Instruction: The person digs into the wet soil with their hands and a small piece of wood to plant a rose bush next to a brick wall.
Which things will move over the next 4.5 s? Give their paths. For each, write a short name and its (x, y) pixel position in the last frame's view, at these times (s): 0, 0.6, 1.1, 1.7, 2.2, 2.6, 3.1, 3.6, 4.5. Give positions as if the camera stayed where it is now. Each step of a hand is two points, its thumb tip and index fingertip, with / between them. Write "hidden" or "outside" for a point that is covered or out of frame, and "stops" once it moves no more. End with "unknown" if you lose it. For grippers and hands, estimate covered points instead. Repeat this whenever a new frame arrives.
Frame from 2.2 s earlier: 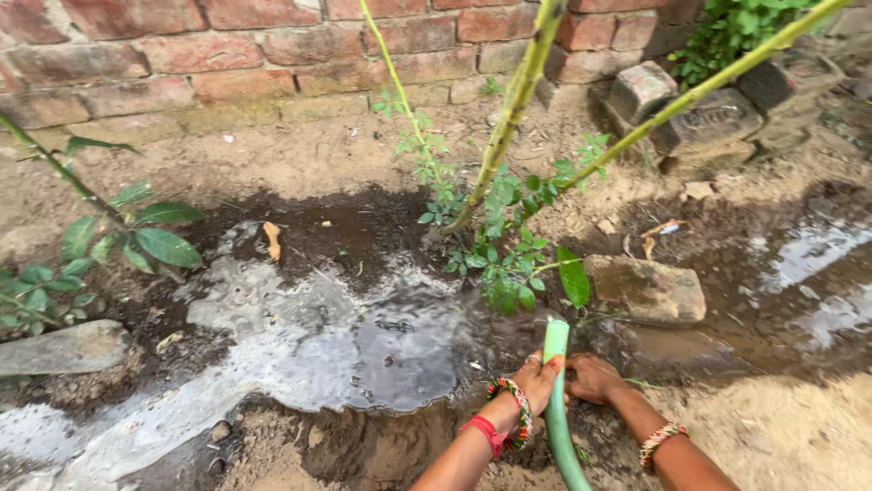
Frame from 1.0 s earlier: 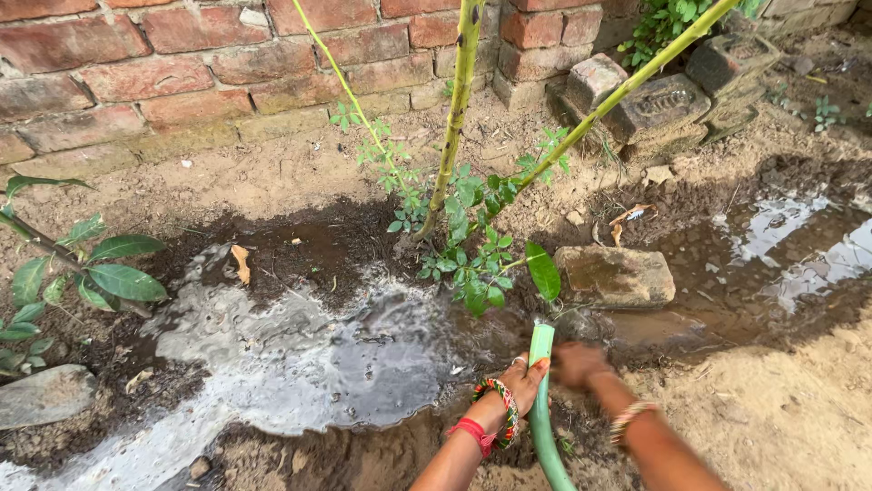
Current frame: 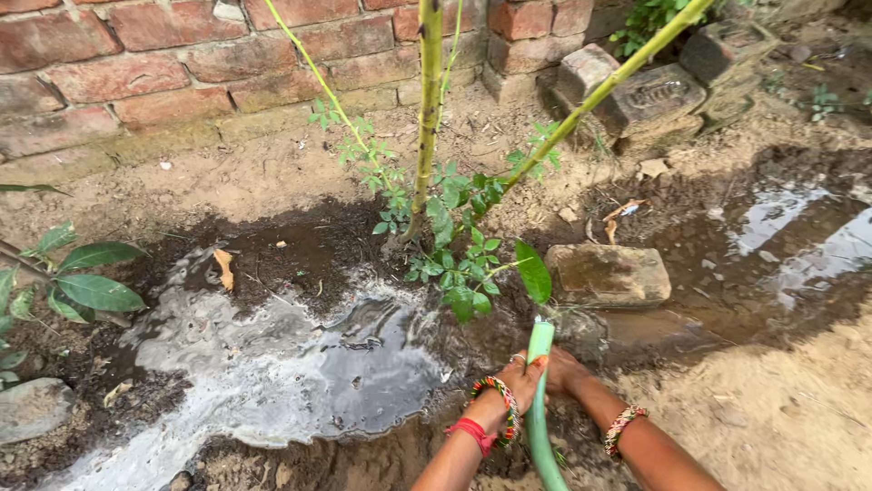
green garden hose: (537, 406) (527, 410) (528, 410) (522, 394) (521, 404) (522, 411) (512, 407) (506, 412) (512, 416)
left hand: (542, 358)/(538, 361) (530, 359)/(533, 360) (529, 361)/(526, 356) (521, 363)/(522, 373) (520, 362)/(524, 364) (523, 365)/(522, 367) (508, 369)/(509, 372) (498, 376)/(497, 382) (503, 374)/(503, 377)
right hand: (528, 382)/(522, 364) (562, 352)/(555, 350) (506, 345)/(501, 302) (487, 329)/(484, 297) (551, 363)/(535, 346) (556, 368)/(552, 366) (482, 351)/(473, 329) (465, 375)/(460, 355) (481, 368)/(476, 361)

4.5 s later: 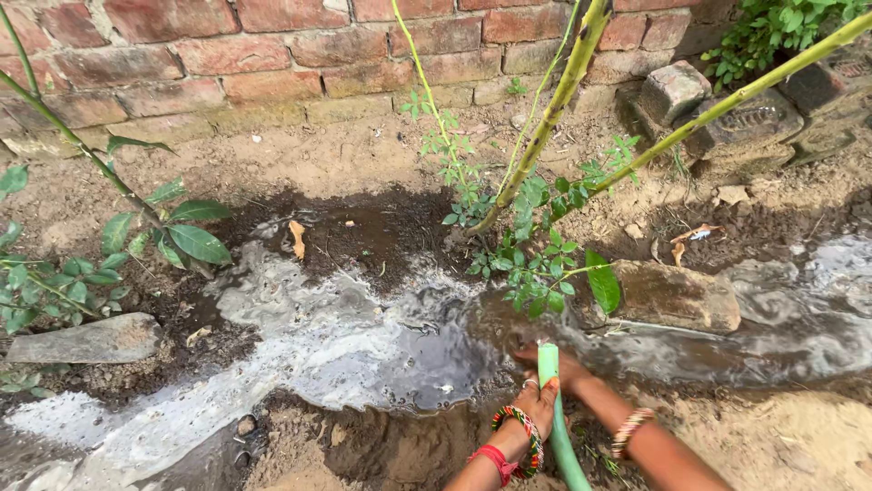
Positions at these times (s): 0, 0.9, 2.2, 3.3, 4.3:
green garden hose: (557, 420) (593, 430) (543, 439) (568, 431) (553, 383)
left hand: (553, 377)/(550, 381) (603, 375)/(591, 374) (485, 348)/(489, 354) (516, 331)/(512, 336) (509, 360)/(503, 363)
right hand: (525, 371)/(519, 363) (565, 296)/(555, 297) (510, 372)/(499, 366) (544, 347)/(529, 347) (530, 380)/(541, 355)

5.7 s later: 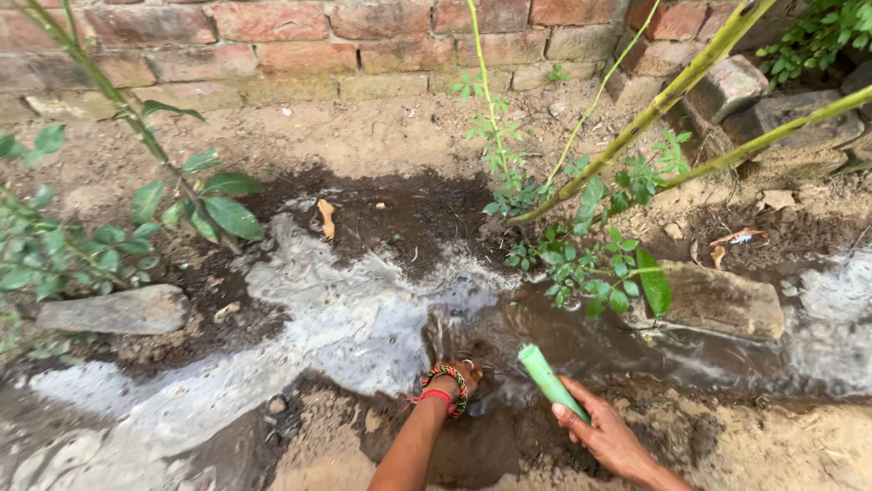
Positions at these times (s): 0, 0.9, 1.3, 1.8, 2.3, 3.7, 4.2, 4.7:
green garden hose: (561, 397) (562, 398) (567, 395) (578, 396) (589, 391) (584, 373) (591, 367) (578, 373)
left hand: (475, 383)/(480, 375) (431, 349)/(425, 332) (433, 377)/(435, 380) (448, 403)/(439, 396) (498, 356)/(490, 351) (477, 384)/(462, 379) (486, 424)/(477, 413) (479, 395)/(459, 377)
right hand: (555, 408)/(560, 380) (562, 410)/(564, 384) (563, 413)/(563, 380) (569, 400)/(568, 371) (579, 396)/(577, 366) (581, 387)/(586, 361) (586, 378)/(588, 353) (574, 386)/(575, 363)

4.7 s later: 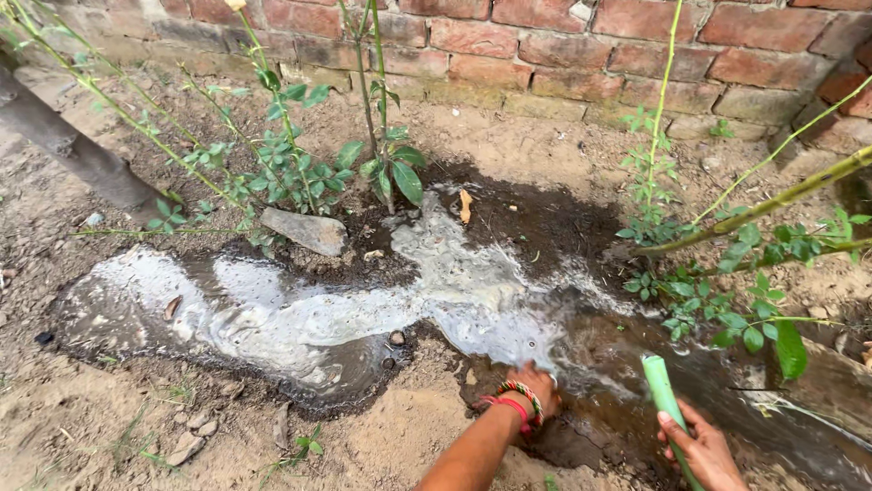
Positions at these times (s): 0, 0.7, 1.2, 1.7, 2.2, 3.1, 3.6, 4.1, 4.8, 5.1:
green garden hose: (668, 408) (653, 425) (651, 428) (656, 424) (661, 430) (650, 428) (652, 428) (658, 425) stops
left hand: (557, 399)/(540, 378) (526, 404)/(517, 394) (505, 358)/(502, 345) (505, 367)/(489, 364) (499, 381)/(478, 389) (475, 357)/(466, 354) (487, 379)/(481, 375) (476, 339)/(475, 328) (455, 351)/(432, 355) (452, 394)/(458, 378)
right hand: (662, 417)/(666, 399) (643, 428)/(653, 411) (647, 436)/(658, 422) (652, 434)/(654, 411) (653, 435)/(663, 417) (647, 437)/(655, 422) (646, 435)/(653, 416) (656, 437)/(664, 418) (653, 436)/(662, 418) (653, 429)/(661, 409)

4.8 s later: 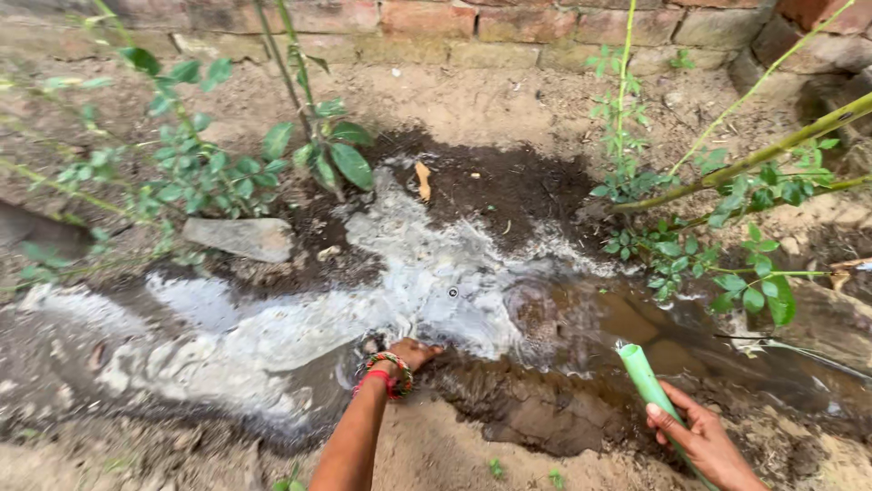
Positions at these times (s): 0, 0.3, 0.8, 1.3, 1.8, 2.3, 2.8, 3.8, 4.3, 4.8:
green garden hose: (654, 396) (660, 396) (658, 397) (660, 385) (661, 386) (659, 377) (673, 383) (670, 379) (666, 377) (678, 425)
left hand: (439, 345)/(415, 351) (443, 395)/(446, 376) (472, 363)/(448, 360) (477, 289)/(455, 276) (525, 259)/(509, 230) (538, 304)/(536, 287) (499, 290)/(501, 286) (536, 286)/(537, 277) (526, 282)/(528, 271) (543, 334)/(535, 326)
right hand: (653, 409)/(657, 386) (654, 406)/(658, 379) (654, 405)/(657, 381) (662, 399)/(666, 383) (659, 403)/(666, 383) (660, 394)/(663, 377) (672, 400)/(675, 382) (670, 391)/(673, 373) (659, 387)/(670, 370) (622, 333)/(608, 331)

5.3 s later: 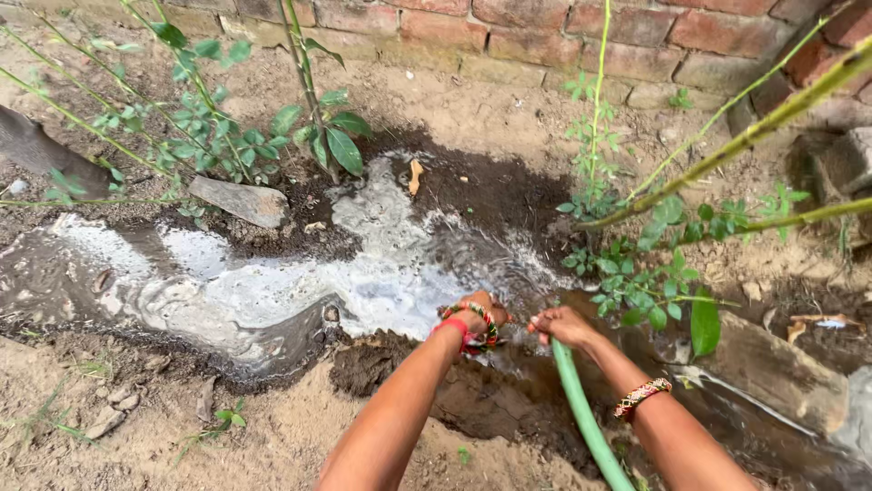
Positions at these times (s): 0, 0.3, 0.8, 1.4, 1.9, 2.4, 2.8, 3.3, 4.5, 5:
green garden hose: (583, 416) (591, 399) (572, 347) (572, 347) (572, 347) (572, 347) (572, 347) (572, 347) (572, 347) hidden
left hand: (507, 318)/(499, 314) (500, 279)/(491, 269) (483, 269)/(485, 266) (476, 252)/(477, 256) (467, 272)/(463, 274) (464, 220)/(469, 219) (456, 260)/(457, 264) (435, 251)/(438, 250) (439, 288)/(433, 277) (463, 219)/(468, 236)
right hand: (533, 314)/(529, 325) (537, 318)/(544, 333) (540, 292)/(533, 284) (539, 301)/(565, 308) (503, 312)/(500, 301) (515, 260)/(544, 234) (497, 294)/(503, 263) (486, 249)/(481, 236) (453, 290)/(458, 277) (456, 232)/(460, 230)

